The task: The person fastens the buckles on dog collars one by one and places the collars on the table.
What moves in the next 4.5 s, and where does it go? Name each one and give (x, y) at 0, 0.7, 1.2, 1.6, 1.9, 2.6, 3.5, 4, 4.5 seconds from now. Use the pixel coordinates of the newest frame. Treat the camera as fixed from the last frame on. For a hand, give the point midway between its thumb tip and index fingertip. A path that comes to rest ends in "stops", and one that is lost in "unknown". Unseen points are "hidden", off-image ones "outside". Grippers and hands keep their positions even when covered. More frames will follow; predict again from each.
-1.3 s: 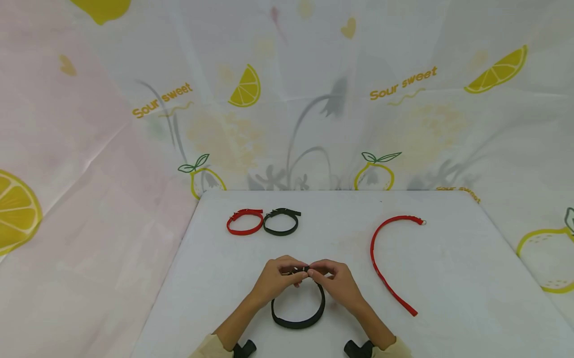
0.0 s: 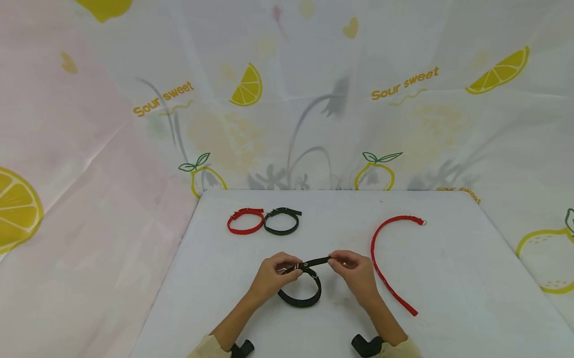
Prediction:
black dog collar: (300, 285) (301, 284) (302, 282) (302, 282) (302, 282) (300, 280) (301, 280) (304, 280) (311, 274)
right hand: (327, 260) (318, 261) (322, 260) (320, 261) (320, 260) (323, 265) (300, 267) (303, 265) (315, 258)

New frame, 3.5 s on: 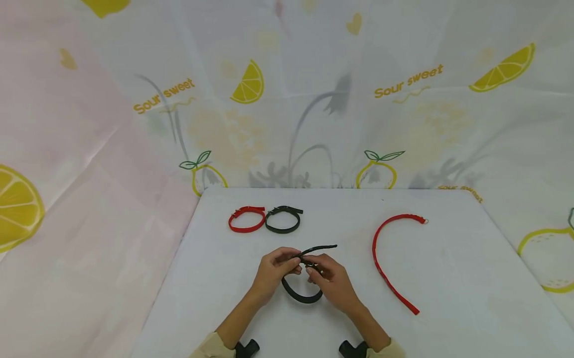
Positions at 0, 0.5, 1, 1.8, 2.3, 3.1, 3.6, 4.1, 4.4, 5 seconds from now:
black dog collar: (303, 279) (306, 279) (313, 273) (317, 272) (316, 279) (317, 290) (319, 297) stops
left hand: (293, 258) (294, 258) (296, 267) (291, 267) (295, 264) (302, 259) (297, 262) (295, 269) (296, 271) (304, 268)
right hand: (302, 266) (305, 264) (317, 257) (327, 259) (322, 263) (313, 272) (309, 277) (309, 274) (309, 273) (310, 269)

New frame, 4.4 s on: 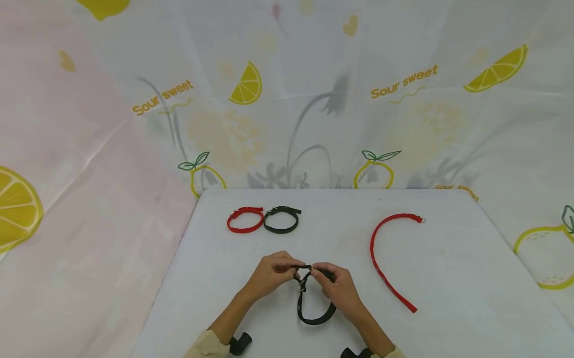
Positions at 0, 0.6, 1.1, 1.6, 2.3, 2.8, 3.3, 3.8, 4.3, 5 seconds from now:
black dog collar: (317, 297) (315, 293) (317, 281) (315, 284) (311, 285) (306, 285) (307, 276) (309, 272) (310, 266) (317, 226)
left hand: (294, 270) (302, 267) (301, 274) (299, 272) (294, 271) (289, 269) (286, 265) (286, 262) (283, 261) (281, 267)
right hand: (308, 272) (308, 268) (322, 261) (323, 264) (322, 270) (326, 273) (320, 275) (326, 271) (325, 264) (329, 228)

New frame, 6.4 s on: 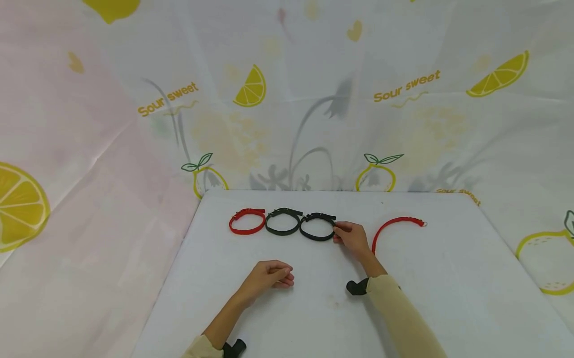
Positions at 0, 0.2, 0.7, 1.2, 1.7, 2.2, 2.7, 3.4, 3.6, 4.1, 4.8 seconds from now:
red dog collar: (374, 245) (374, 245) (374, 245) (376, 253) (349, 256) (333, 253) (339, 254) (343, 257) (339, 257) (335, 263) (335, 313)
left hand: (284, 273) (284, 273) (288, 275) (292, 277) (292, 280) (289, 283) (284, 290) (291, 293) (290, 276) (284, 265) (286, 262)
right hand: (330, 226) (330, 227) (351, 222) (380, 229) (363, 241) (347, 262) (379, 292) (375, 315) (374, 307) (375, 320) (366, 280)

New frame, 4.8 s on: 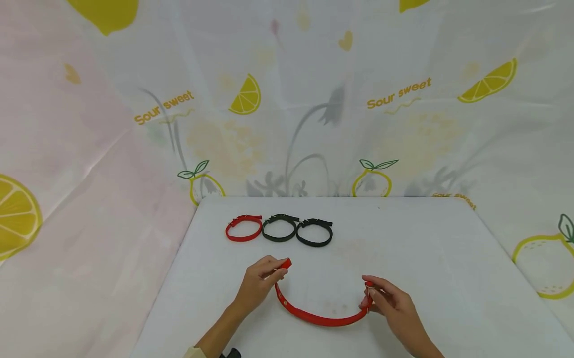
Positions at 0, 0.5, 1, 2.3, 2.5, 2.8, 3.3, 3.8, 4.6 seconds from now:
red dog collar: (325, 321) (328, 329) (322, 330) (310, 332) (312, 332) stops
left hand: (281, 268) (288, 276) (298, 283) (307, 290) (308, 290) (309, 291) (310, 293) stops
right hand: (362, 286) (354, 285) (341, 282) (313, 288) (312, 288) (312, 288) (310, 299) (312, 291) (321, 295)

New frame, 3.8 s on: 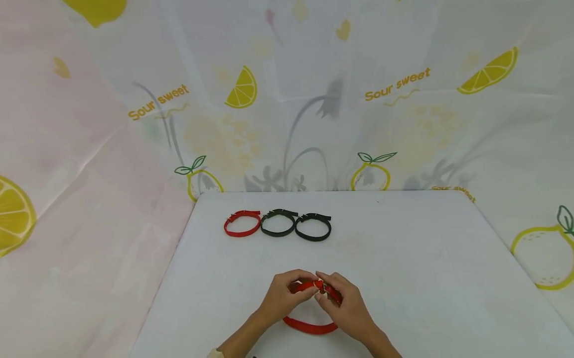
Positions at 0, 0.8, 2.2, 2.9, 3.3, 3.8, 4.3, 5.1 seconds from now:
red dog collar: (311, 329) (313, 327) (311, 316) (312, 315) (310, 313) (312, 313) (313, 313) (309, 307)
right hand: (311, 285) (319, 290) (314, 286) (321, 285) (329, 280) (325, 282) (322, 285) (334, 276)

